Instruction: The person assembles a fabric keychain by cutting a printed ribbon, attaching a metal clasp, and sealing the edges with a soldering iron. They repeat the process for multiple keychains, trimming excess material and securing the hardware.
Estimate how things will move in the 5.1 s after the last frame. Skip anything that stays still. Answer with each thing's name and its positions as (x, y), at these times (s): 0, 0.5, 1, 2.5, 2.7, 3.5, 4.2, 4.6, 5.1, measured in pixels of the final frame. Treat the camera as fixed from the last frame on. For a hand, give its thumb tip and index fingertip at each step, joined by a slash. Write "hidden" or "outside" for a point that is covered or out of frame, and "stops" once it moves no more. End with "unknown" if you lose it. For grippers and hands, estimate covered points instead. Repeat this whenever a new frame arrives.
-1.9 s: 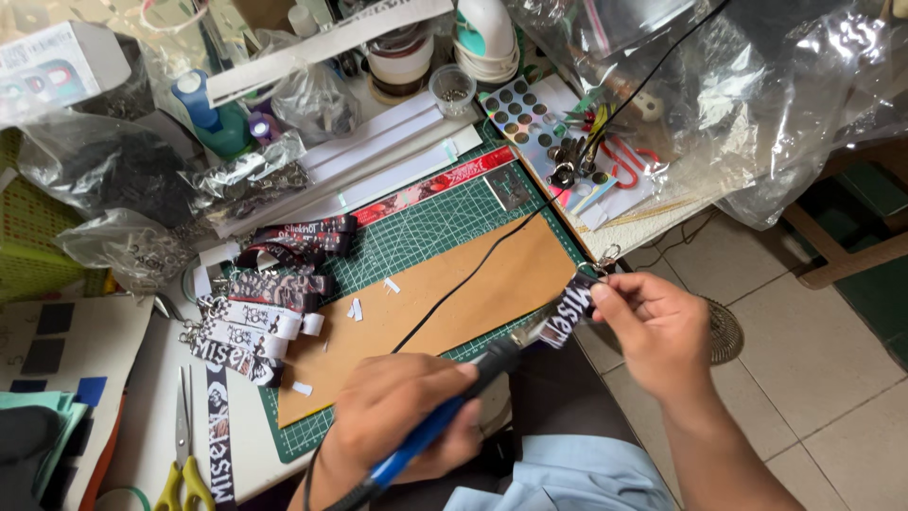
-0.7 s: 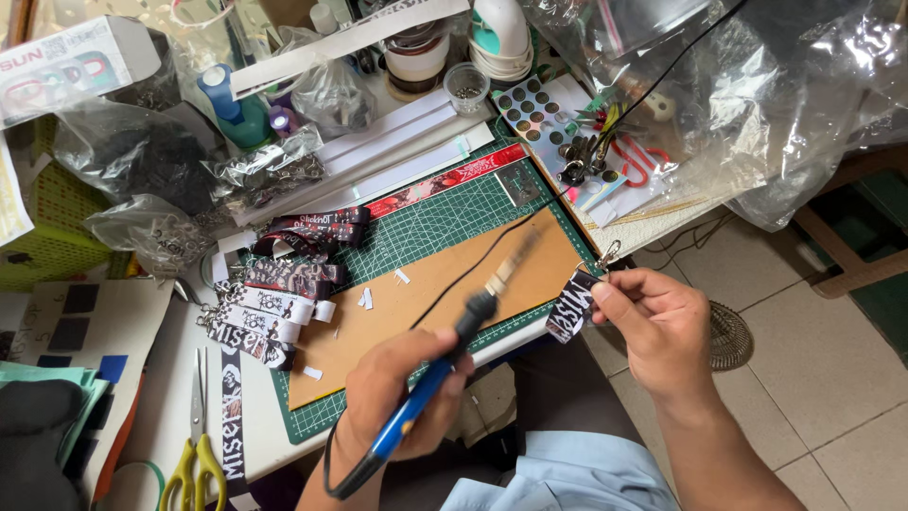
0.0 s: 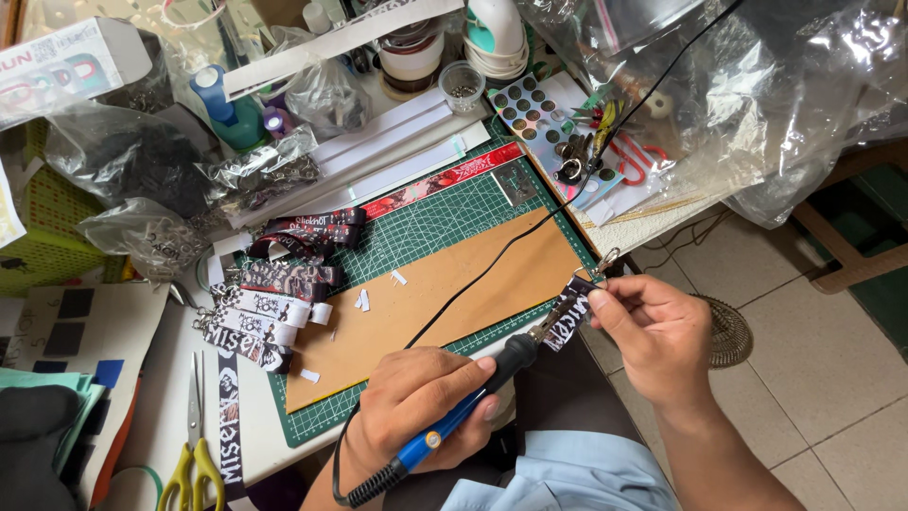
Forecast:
blue soldering iron: (481, 389) (492, 393) (491, 395) (497, 304) (479, 293) (476, 297) (489, 291) (473, 291) (465, 383)
Misery keychain with metal clasp: (570, 309) (566, 312) (564, 320) (556, 316) (543, 321) (544, 327) (555, 323) (551, 324) (580, 289)
left hand: (490, 392)/(489, 362) (495, 394)/(497, 367) (496, 397)/(498, 370) (559, 344)/(529, 346) (547, 314)/(507, 319) (539, 321)/(496, 314) (549, 318)/(510, 311) (509, 314)/(507, 292) (465, 391)/(463, 355)
right hand: (599, 299)/(596, 291) (585, 302)/(592, 294) (582, 303)/(589, 296) (576, 315)/(572, 307) (581, 317)/(578, 307) (575, 319)/(557, 308) (585, 314)/(579, 309) (589, 307)/(590, 291) (625, 276)/(637, 264)

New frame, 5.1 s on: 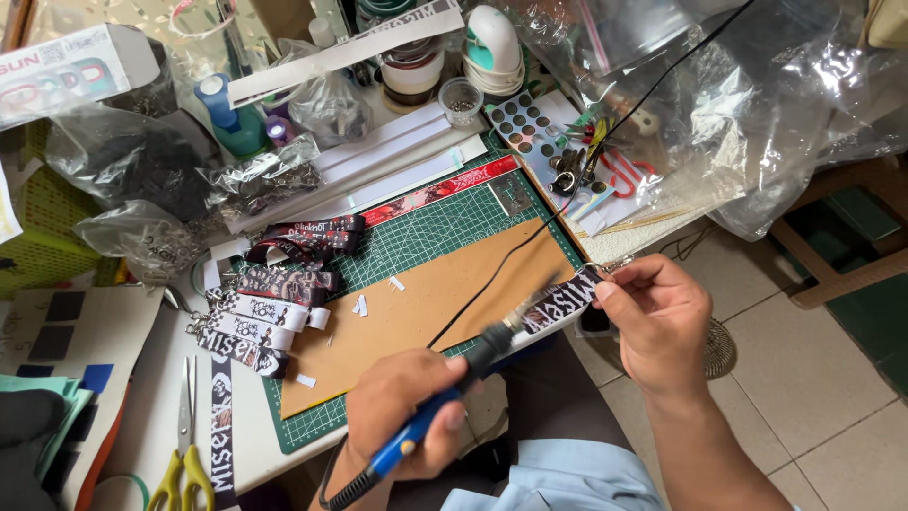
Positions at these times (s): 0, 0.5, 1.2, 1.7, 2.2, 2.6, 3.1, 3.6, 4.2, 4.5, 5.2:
blue soldering iron: (454, 386) (478, 393) (489, 398) (421, 345) (477, 298) (418, 329) (476, 408) (495, 415) (429, 350) (483, 290) (426, 177)
Misery keychain with metal clasp: (563, 299) (567, 301) (562, 311) (561, 316) (538, 336) (557, 300) (567, 298) (564, 305) (559, 314) (537, 337) (552, 331)
left hand: (454, 394)/(452, 359) (474, 401)/(479, 377) (482, 414)/(494, 389) (465, 373)/(459, 349) (549, 337)/(494, 317) (406, 403)/(423, 308) (467, 416)/(475, 395) (483, 426)/(495, 402) (476, 401)/(461, 361) (539, 327)/(494, 307) (375, 164)/(409, 174)
right hand: (605, 287)/(616, 276) (606, 297)/(620, 287) (595, 310)/(608, 300) (597, 305)/(602, 292) (568, 332)/(573, 320) (599, 294)/(607, 284) (613, 300)/(627, 287) (603, 313)/(623, 303) (600, 301)/(604, 290) (565, 326)/(571, 314) (582, 320)/(584, 312)

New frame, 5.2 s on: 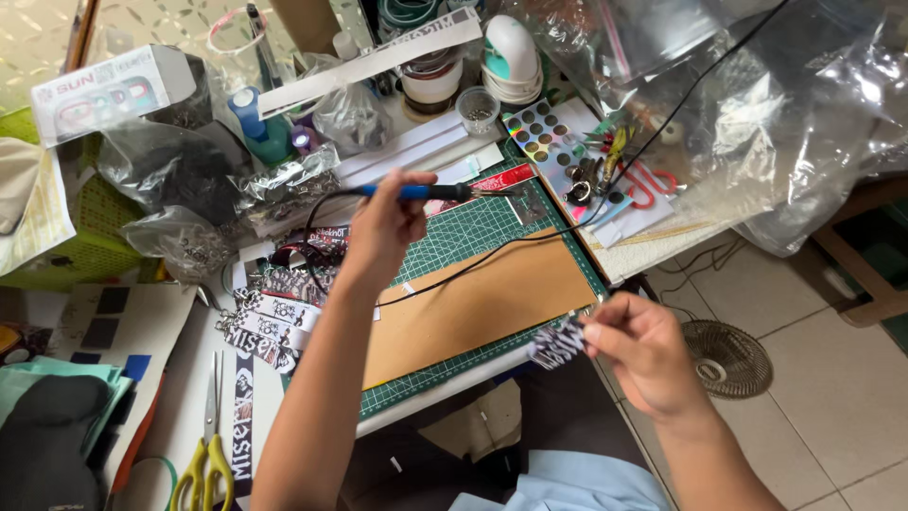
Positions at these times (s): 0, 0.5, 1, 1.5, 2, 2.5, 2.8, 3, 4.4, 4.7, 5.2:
blue soldering iron: (430, 192) (492, 175) stops
Misery keychain with metal clasp: (562, 341) (567, 371) (576, 347) (540, 339) (499, 361) (451, 377) (396, 383) (327, 360) (272, 369) stops
long Misery printed ribbon strip: (243, 405) (243, 405) (243, 405) (243, 405) (243, 405) (243, 405) (243, 405) (243, 405) (247, 412) (214, 427) (531, 342)
left hand: (392, 173)/(426, 181) (488, 143)/(483, 180) (462, 178)/(466, 201) (559, 342)/(552, 336) (509, 376)/(511, 369) (436, 319)/(442, 316) (348, 368)/(346, 354) (284, 334)/(282, 322) (272, 456)/(271, 450) (259, 425)/(247, 407) (396, 403)/(347, 358)
right hand: (593, 331)/(595, 324) (596, 369)/(599, 358) (605, 345)/(606, 334) (578, 337)/(585, 326) (541, 296)/(531, 293) (484, 358)/(472, 328) (476, 359)/(473, 362) (402, 356)/(406, 359) (526, 433)/(517, 400) (474, 457)/(460, 437) (617, 267)/(581, 252)

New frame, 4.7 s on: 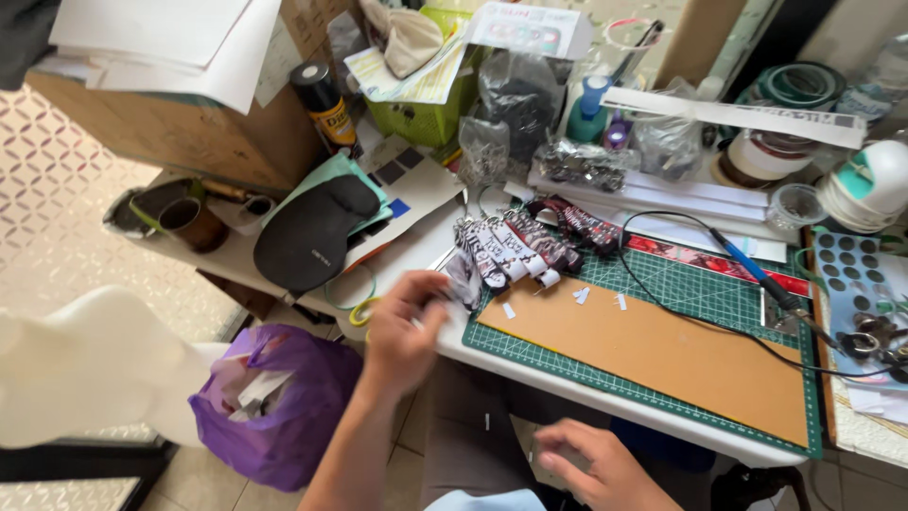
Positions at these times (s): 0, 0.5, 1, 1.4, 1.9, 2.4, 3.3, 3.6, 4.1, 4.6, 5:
long Misery printed ribbon strip: (457, 281) (716, 417) (775, 485) (675, 402) (672, 377) (724, 389) (692, 374) (677, 381) (683, 422) stops
yellow-handled scissors: (369, 308) (369, 308) (369, 308) (369, 308) (369, 308) (369, 308) (369, 308) (369, 308) (389, 296) (354, 328) (455, 357)
left hand: (451, 305)/(455, 288) (555, 371)/(542, 312) (601, 402)/(609, 379) (542, 348)/(545, 347) (499, 340)/(504, 336) (580, 353)/(572, 297) (529, 325)/(537, 327) (425, 320)/(428, 300) (351, 330)/(341, 302) (325, 375)/(336, 344) (463, 434)/(454, 391)
right hand: (544, 467)/(536, 443) (828, 434)/(792, 395) outside (845, 434)/(815, 406) (841, 429)/(796, 392) outside/(877, 433) (849, 430)/(831, 414) (783, 410)/(773, 389) (753, 380)/(737, 375) (728, 376)/(719, 368) (753, 373)/(743, 369)

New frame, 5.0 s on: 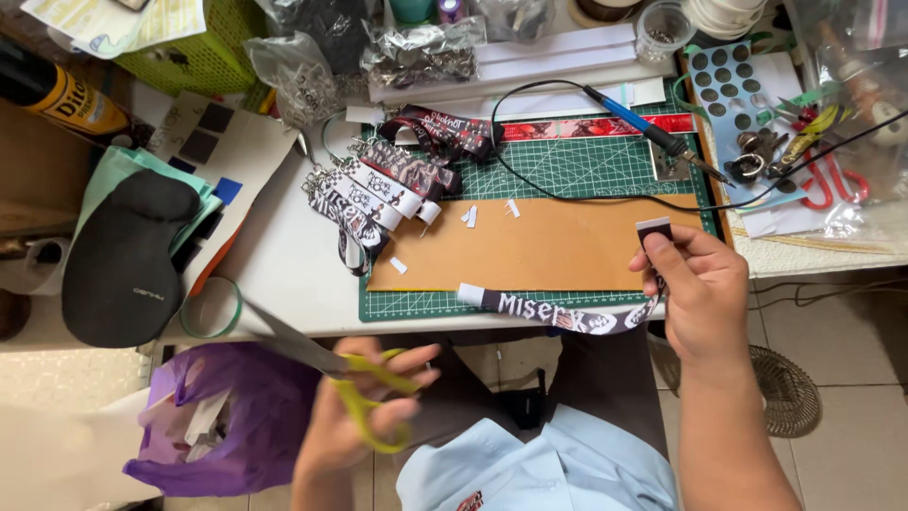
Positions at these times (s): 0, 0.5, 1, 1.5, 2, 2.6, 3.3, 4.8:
blue soldering iron: (645, 128) (645, 128) (645, 128) (645, 128) (645, 128) (645, 128) (645, 128) (663, 241)
long Misery printed ribbon strip: (596, 324) (597, 327) (573, 327) (562, 322) (563, 319) (590, 341) (615, 290) (580, 362)
yellow-handled scissors: (340, 369) (504, 349) (519, 347) (518, 351) (522, 352) (323, 295) hidden (286, 266)
left hand: (402, 408)/(379, 369) (505, 372)/(498, 329) (504, 389)/(498, 353) (504, 393)/(496, 362) (511, 396)/(500, 369) (348, 334)/(313, 303) (329, 250)/(316, 251) (647, 256)/(644, 237)
right hand: (655, 239)/(647, 236) (620, 283)/(609, 276) (577, 309)/(567, 302) (574, 315)/(564, 310) (565, 316)/(555, 315) (619, 262)/(610, 257) (619, 246)/(613, 239) (576, 360)/(567, 355)

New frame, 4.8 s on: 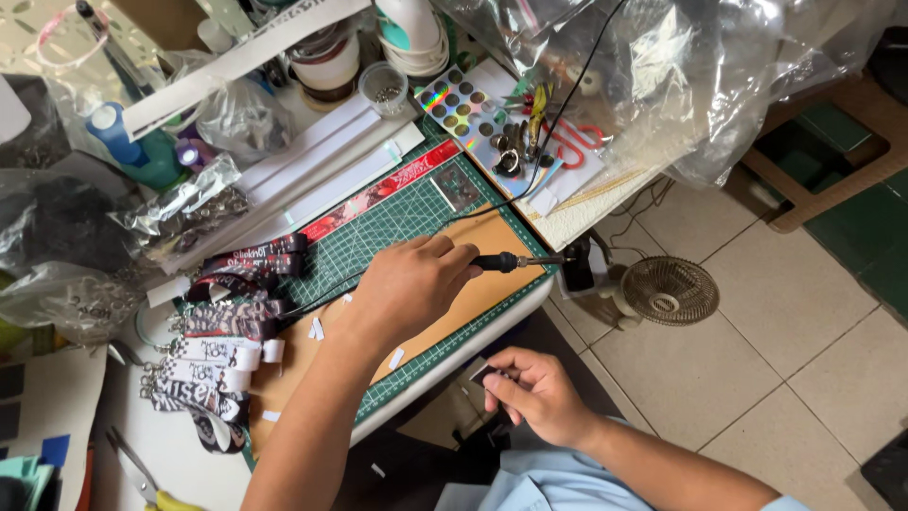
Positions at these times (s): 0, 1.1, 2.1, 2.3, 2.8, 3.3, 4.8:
blue soldering iron: (474, 263) (390, 234) (405, 250) (415, 254) (413, 259) (406, 260) (408, 268)
long Misery printed ribbon strip: (497, 380) (498, 288) (470, 212) (462, 218) (459, 224) stops
left hand: (479, 274)/(469, 258) (400, 240)/(394, 222) (413, 263)/(406, 242) (424, 268)/(417, 249) (418, 285)/(414, 254) (415, 272)/(405, 260) (416, 278)/(401, 272)
right hand: (492, 382)/(485, 381) (470, 295)/(489, 278) (472, 217)/(477, 211) (471, 227)/(462, 212) (470, 232)/(462, 213) stops

